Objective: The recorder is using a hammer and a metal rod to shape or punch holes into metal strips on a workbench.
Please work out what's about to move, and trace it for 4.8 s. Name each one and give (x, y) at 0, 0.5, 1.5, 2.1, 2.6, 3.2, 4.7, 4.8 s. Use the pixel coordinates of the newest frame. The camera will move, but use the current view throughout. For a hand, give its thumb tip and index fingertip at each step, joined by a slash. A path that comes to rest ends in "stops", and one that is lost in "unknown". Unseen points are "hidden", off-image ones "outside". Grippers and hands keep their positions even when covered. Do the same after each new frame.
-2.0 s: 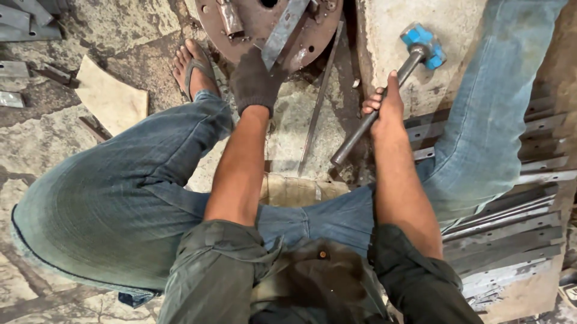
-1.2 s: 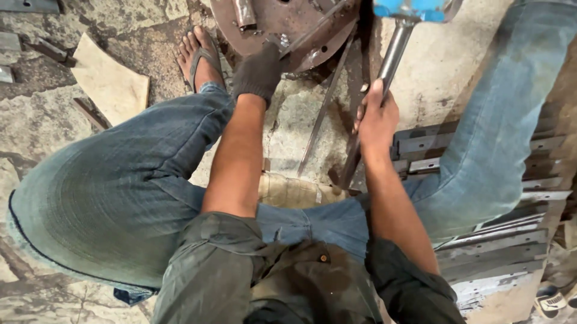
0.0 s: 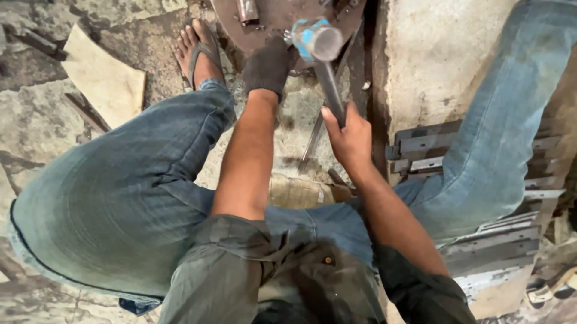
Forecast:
blue-headed hammer with steel handle: (326, 76) (356, 53) (374, 54) (455, 75) (497, 91) stops
flat metal strip with holes: (344, 13) (310, 33) (320, 20) (346, 24) (407, 60) (387, 69) (435, 89) (439, 87)
thin straight metal rod: (320, 121) (320, 121) (320, 121) (320, 121) (320, 121) (337, 86) (428, 115) (433, 113)
left hand: (299, 43)/(282, 39) (290, 47)/(282, 47) (286, 59)/(271, 57) (336, 60)/(331, 77) (369, 109)/(362, 114) (329, 103)/(322, 95) (446, 44)/(450, 38) (448, 46)/(450, 40)
right hand: (325, 108)/(342, 109) (343, 93)/(356, 94) (354, 84)/(363, 97) (419, 86)/(437, 80) (424, 70)/(387, 55) (379, 84)/(379, 81) (426, 101)/(443, 81) (428, 100)/(444, 80)

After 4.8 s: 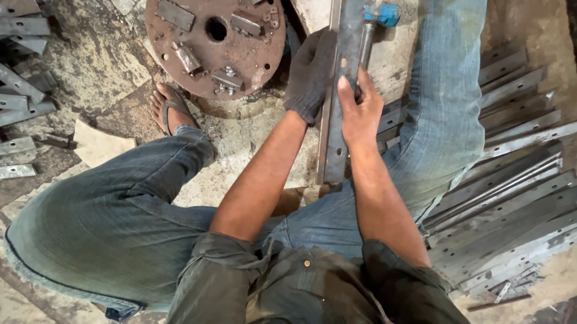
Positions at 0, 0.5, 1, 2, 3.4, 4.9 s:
right hand: (341, 81)/(350, 62) (344, 80)/(354, 58) (344, 81)/(354, 60) (343, 82)/(357, 57) (345, 75)/(362, 50) (344, 73)/(361, 50)

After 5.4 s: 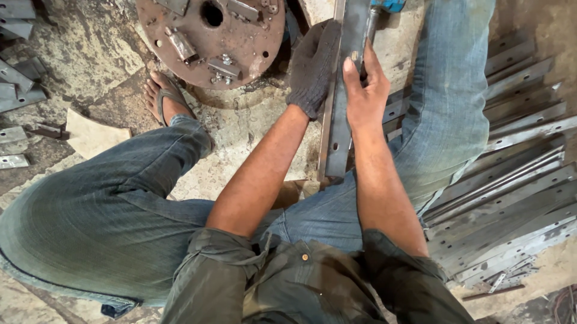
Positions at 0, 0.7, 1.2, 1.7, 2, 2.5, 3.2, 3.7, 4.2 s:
blue-headed hammer with steel handle: (371, 29) (371, 29) (371, 29) (371, 29) (371, 29) (371, 29) (374, 36) (281, 24) (289, 35)
flat metal strip with holes: (351, 54) (350, 56) (348, 62) (286, 68) (259, 61) (250, 49) (252, 44) (257, 34) (246, 43)
thin straight metal rod: (331, 79) (327, 85) (286, 105) (265, 94) stops
left hand: (335, 33)/(340, 26) (331, 35)/(334, 35) (290, 111)/(284, 112) (255, 52)/(252, 60) (248, 62)/(241, 66) (239, 73)/(237, 67) (236, 56)/(234, 56) (238, 48)/(237, 46) (232, 61)/(231, 60)
right hand: (346, 62)/(364, 37) (347, 65)/(364, 40) (343, 70)/(359, 45) (287, 72)/(296, 53) (262, 67)/(271, 51) (259, 70)/(261, 52) (365, 52)/(375, 52) (277, 41)/(296, 39) (275, 47)/(294, 39)

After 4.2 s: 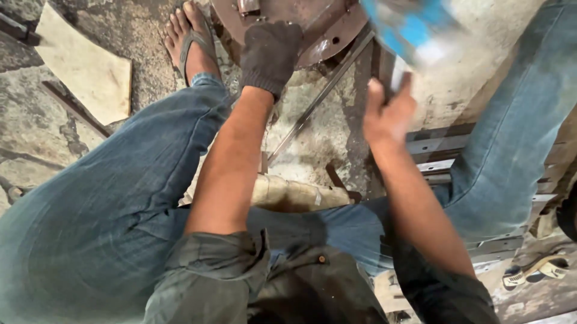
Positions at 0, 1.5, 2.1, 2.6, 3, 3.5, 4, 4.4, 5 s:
blue-headed hammer with steel handle: (397, 70) (443, 74) (467, 79) (424, 67) (388, 48) (373, 50) (456, 98) (481, 111) (481, 111)
flat metal strip with holes: (320, 22) (340, 20) (342, 11) (323, 22) (323, 20) (321, 15) (335, 30) (379, 55) (415, 94)
thin straight metal rod: (319, 97) (319, 97) (319, 97) (319, 97) (319, 97) (319, 97) (319, 97) (329, 84) (347, 60)
left hand: (291, 37)/(290, 34) (291, 46)/(290, 44) (309, 20)/(328, 7) (293, 37)/(292, 33) (291, 43)/(294, 41) (292, 43)/(291, 40) (308, 57)/(307, 56) (374, 67)/(367, 67) (362, 111)/(343, 108)
right hand: (373, 78)/(393, 69) (406, 81)/(411, 75) (417, 86)/(415, 85) (396, 88)/(396, 88) (383, 62)/(388, 70) (365, 64)/(380, 65) (434, 101)/(448, 107) (421, 85)/(403, 71) (423, 101)/(409, 98)

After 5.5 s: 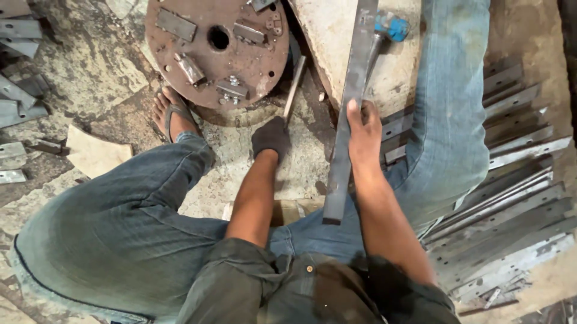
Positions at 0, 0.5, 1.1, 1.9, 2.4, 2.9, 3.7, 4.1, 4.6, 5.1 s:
flat metal strip with holes: (353, 95) (359, 91) (358, 92) (365, 89) (370, 87) (370, 86) (367, 91) (368, 91) (382, 100) (361, 89)
thin straight metal rod: (285, 121) (317, 92) (337, 104) (341, 105) (343, 108) (343, 112) (340, 114) (341, 114) (335, 108) (336, 108)
left hand: (286, 126)/(281, 126) (321, 69)/(321, 58) (348, 64)/(353, 57) (356, 64)/(362, 56) (361, 68)/(365, 57) (361, 70)/(365, 60) (359, 69)/(362, 61) (358, 71)/(361, 65) (350, 55)/(357, 46) (351, 60)/(356, 54)
right hand: (354, 104)/(352, 104) (359, 96)/(359, 89) (359, 94)/(359, 81) (365, 94)/(371, 74) (370, 92)/(377, 70) (373, 89)/(378, 68) (370, 89)/(376, 69) (370, 90)/(374, 69) (400, 96)/(380, 79) (360, 92)/(378, 68)

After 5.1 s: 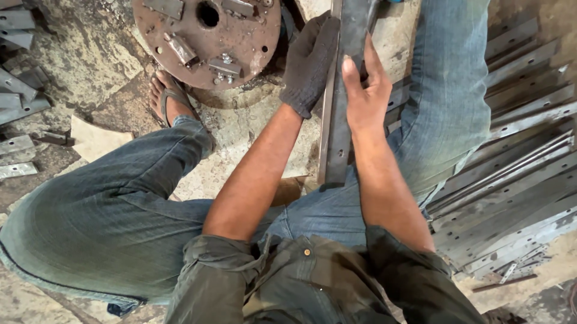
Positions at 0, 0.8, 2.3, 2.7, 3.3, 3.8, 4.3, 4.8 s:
flat metal strip with holes: (348, 59) (347, 69) (354, 64) (348, 64) (352, 67) (347, 74) stops
thin straight metal rod: (328, 83) (331, 93) (324, 86) (329, 90) (333, 94) (331, 98) stops
left hand: (333, 26)/(340, 19) (333, 37)/(335, 23) (324, 24)/(336, 18) (331, 30)/(339, 22) (340, 39)/(346, 28) (337, 40)/(342, 36) (337, 43)/(341, 40) (335, 43)/(338, 39)
right hand: (346, 62)/(366, 32) (349, 60)/(369, 31) (364, 56)/(357, 46) (353, 58)/(368, 33) (361, 56)/(376, 30) stops

